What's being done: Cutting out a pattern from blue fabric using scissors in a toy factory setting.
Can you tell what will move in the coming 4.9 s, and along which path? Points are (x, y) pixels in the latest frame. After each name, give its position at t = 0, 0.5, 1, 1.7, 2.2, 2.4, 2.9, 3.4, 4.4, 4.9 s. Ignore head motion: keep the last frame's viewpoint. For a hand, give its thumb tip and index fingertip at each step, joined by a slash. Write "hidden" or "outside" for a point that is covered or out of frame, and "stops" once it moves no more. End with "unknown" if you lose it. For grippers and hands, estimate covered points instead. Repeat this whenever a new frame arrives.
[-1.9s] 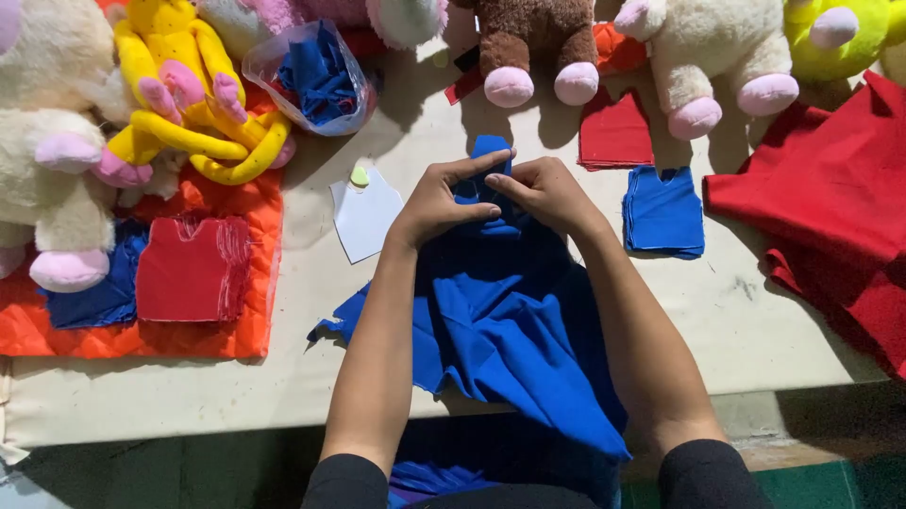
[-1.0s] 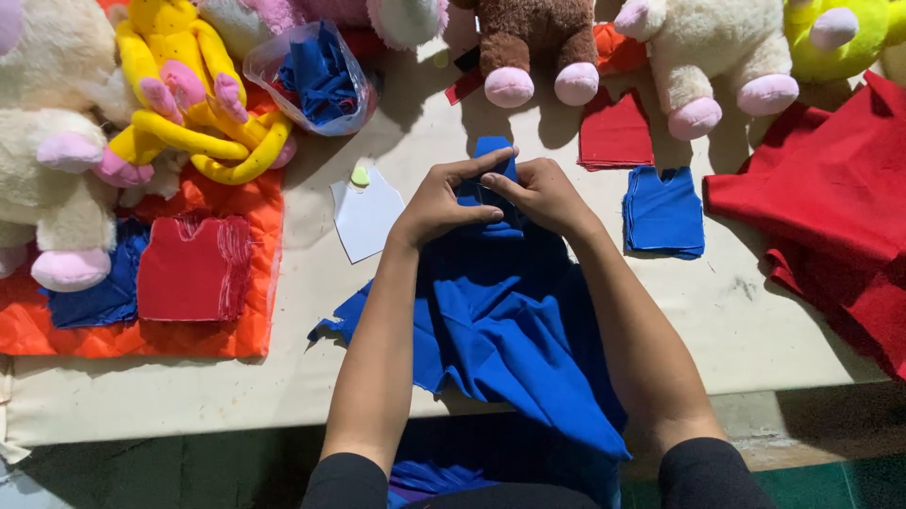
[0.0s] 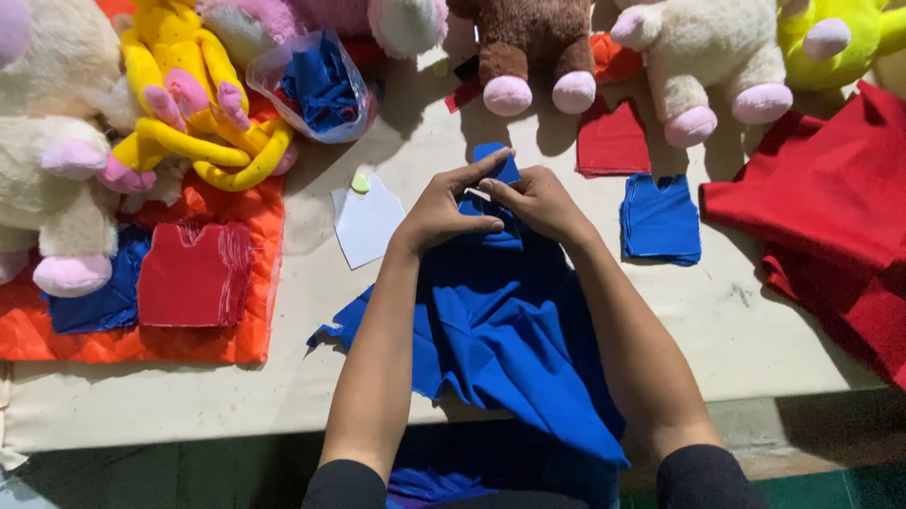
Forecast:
small black thread snips: (478, 194) (513, 186) (509, 182) (509, 181) (508, 179) (510, 182) (513, 179) (531, 166) stops
small blue fabric scrap: (490, 158) (471, 154) (422, 136) (314, 70) hidden hidden hidden hidden hidden hidden
left hand: (504, 234)/(506, 151) (487, 193)/(482, 137) (426, 147)/(412, 101) (317, 85)/(305, 47) (310, 65)/(307, 58) (326, 111)/(322, 110) (420, 125)/(409, 102) (482, 177)/(470, 174) (472, 195)/(481, 165) (473, 186)/(481, 163)
right hand: (486, 184)/(502, 214) (483, 210)/(489, 206) (485, 207)/(490, 202) (485, 198)/(497, 204) (487, 197)/(503, 203) (485, 202)/(500, 206) (491, 199)/(501, 200) (500, 185)/(503, 177) (497, 182)/(497, 169) (498, 184)/(498, 172)

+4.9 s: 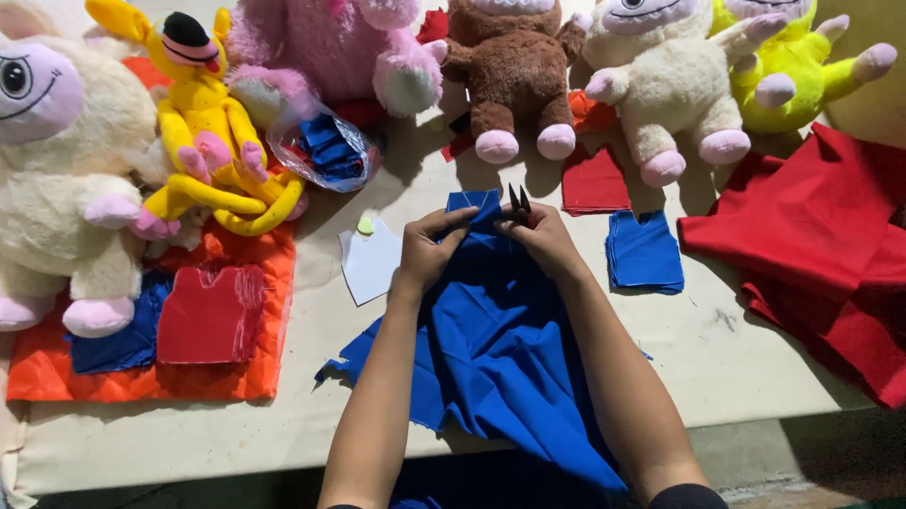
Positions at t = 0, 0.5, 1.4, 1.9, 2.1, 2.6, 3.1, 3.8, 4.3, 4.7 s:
large blue fabric sheet: (495, 351) (495, 346) (492, 349) (491, 346) (492, 341) (491, 339) (491, 338) (495, 341) (500, 340) (509, 337)
small black thread snips: (520, 206) (519, 202) (528, 197) (529, 197) (547, 186) (538, 187) (538, 196) (524, 201) stops
left hand: (470, 226)/(476, 205) (469, 224)/(460, 187) (470, 228)/(458, 185) (473, 228)/(451, 175) (476, 240)/(480, 204) (451, 215)/(452, 183) (449, 218)/(432, 173) (484, 247)/(488, 214) (465, 224)/(469, 197) (482, 237)/(461, 181)
right hand: (492, 224)/(492, 213) (488, 219)/(490, 208) (503, 204)/(504, 214) (500, 206)/(501, 201) (509, 190)/(513, 188) (519, 196)/(508, 199) (507, 212)/(508, 203) (491, 220)/(495, 211) (493, 233)/(494, 217) (535, 199)/(520, 224)

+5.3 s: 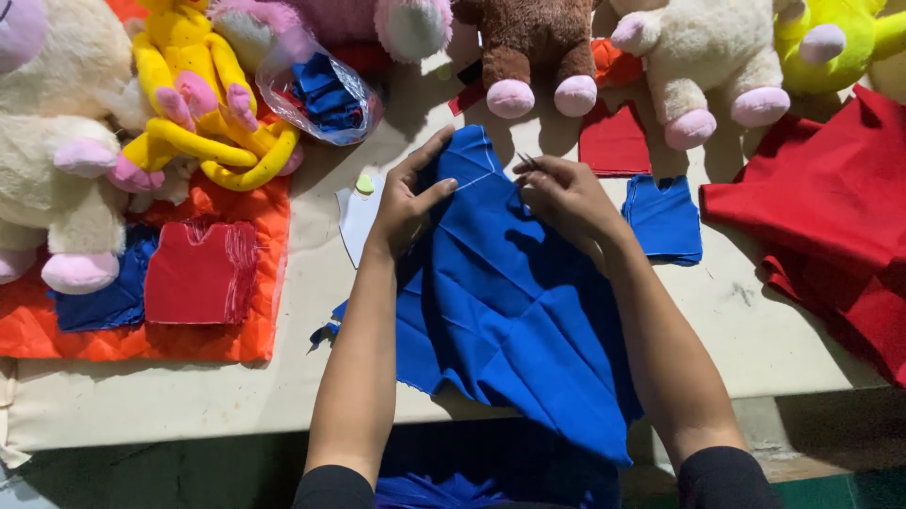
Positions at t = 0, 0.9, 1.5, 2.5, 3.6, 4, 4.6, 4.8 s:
large blue fabric sheet: (512, 304) (475, 330) (501, 320) stops
small black thread snips: (529, 164) (514, 205) (533, 166) (526, 200) (522, 195) (516, 196) stops
left hand: (455, 183)/(446, 128) (461, 189)/(477, 162) (483, 189)/(492, 167) (487, 204)/(480, 143) (483, 205)/(474, 140) stops
right hand: (528, 174)/(515, 170) (475, 213)/(491, 227) (544, 142)/(546, 196) (522, 196)/(527, 215) (522, 186)/(530, 206) (517, 189)/(525, 207) stops

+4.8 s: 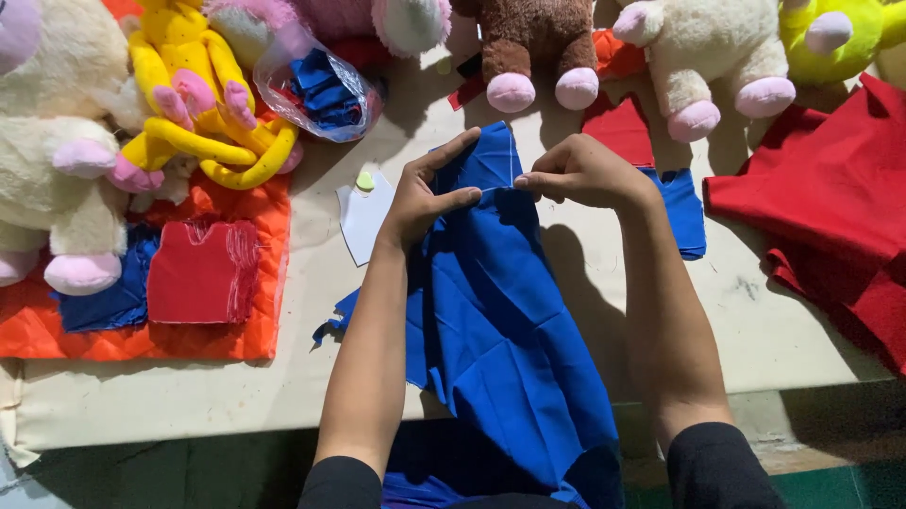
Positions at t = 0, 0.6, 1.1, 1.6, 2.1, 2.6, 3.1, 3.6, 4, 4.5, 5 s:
small black thread snips: (514, 187) (520, 188) (526, 186) (518, 186) (514, 187) (511, 185) (530, 155) (526, 140) (523, 147) (520, 165) (506, 175)
left hand: (485, 196)/(474, 128) (485, 198)/(474, 128) (485, 197)/(474, 129) (485, 198)/(474, 129) (484, 195)/(472, 126) (481, 195)/(468, 125) (465, 185)/(454, 117) (480, 184)/(480, 149) (470, 175)/(494, 152) (486, 192)/(476, 127) (492, 216)/(484, 130)
right hand: (515, 179)/(528, 200) (519, 180)/(533, 202) (529, 178)/(542, 200) (519, 179)/(532, 199) (515, 180)/(528, 199) (511, 181)/(526, 200) (507, 177)/(502, 168) (505, 174)/(508, 168) (521, 170)/(511, 164) (542, 158)/(539, 174) (509, 170)/(509, 178)

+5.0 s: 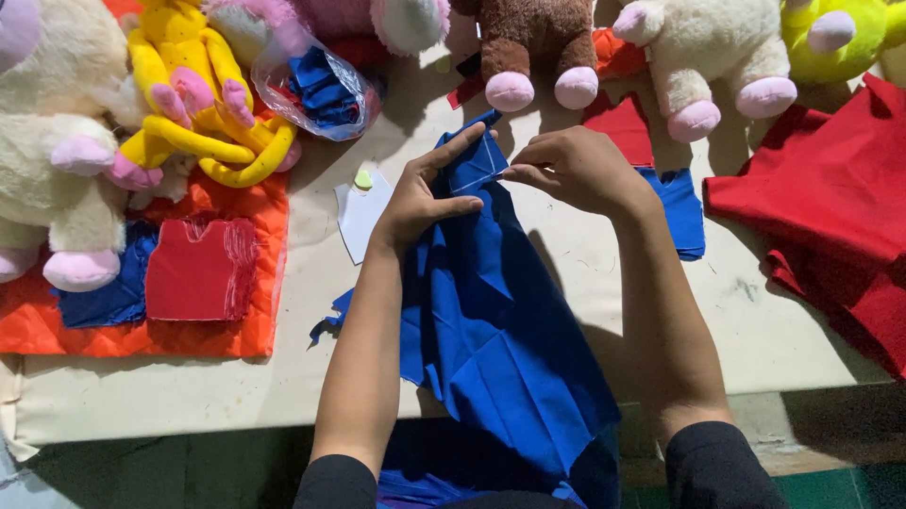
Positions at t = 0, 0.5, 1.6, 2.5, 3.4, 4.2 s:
small black thread snips: (503, 174) (496, 189) (488, 194) (494, 185) stops
right hand: (505, 169)/(506, 177) (506, 180)/(512, 189) (496, 187)/(501, 193) (504, 173)/(512, 190) stops

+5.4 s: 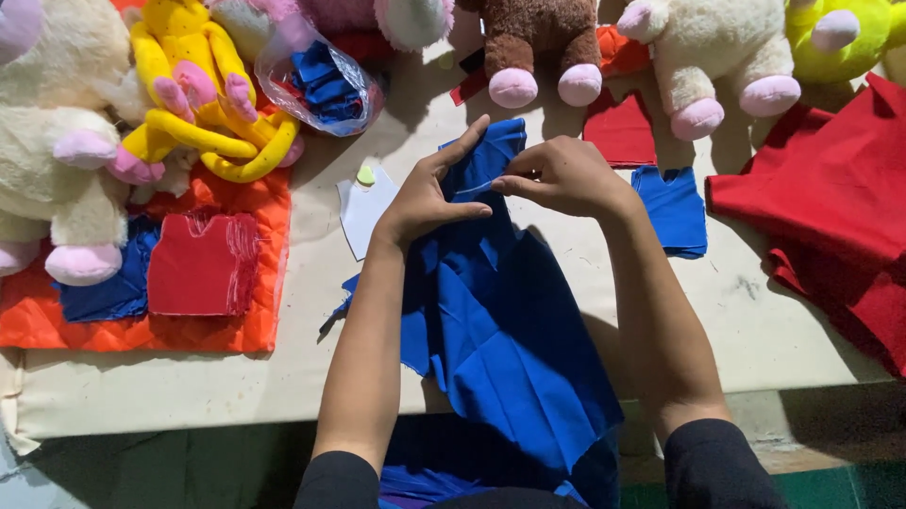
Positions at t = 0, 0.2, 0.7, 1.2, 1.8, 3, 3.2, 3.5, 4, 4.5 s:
left hand: (496, 220)/(487, 121) (496, 221)/(485, 120) (499, 223)/(488, 120) (498, 224)/(489, 120) (498, 226)/(482, 117) (502, 211)/(469, 96) (503, 206)/(467, 97) (501, 204)/(465, 94) (505, 203)/(459, 91) (493, 212)/(454, 96)
right hand: (496, 178)/(503, 191) (505, 175)/(513, 186) (497, 179)/(503, 192) (491, 181)/(499, 193) (497, 180)/(504, 192) (473, 188)/(508, 203) (472, 186)/(508, 204) (470, 188)/(494, 205) (472, 182)/(500, 209) (474, 177)/(488, 209)

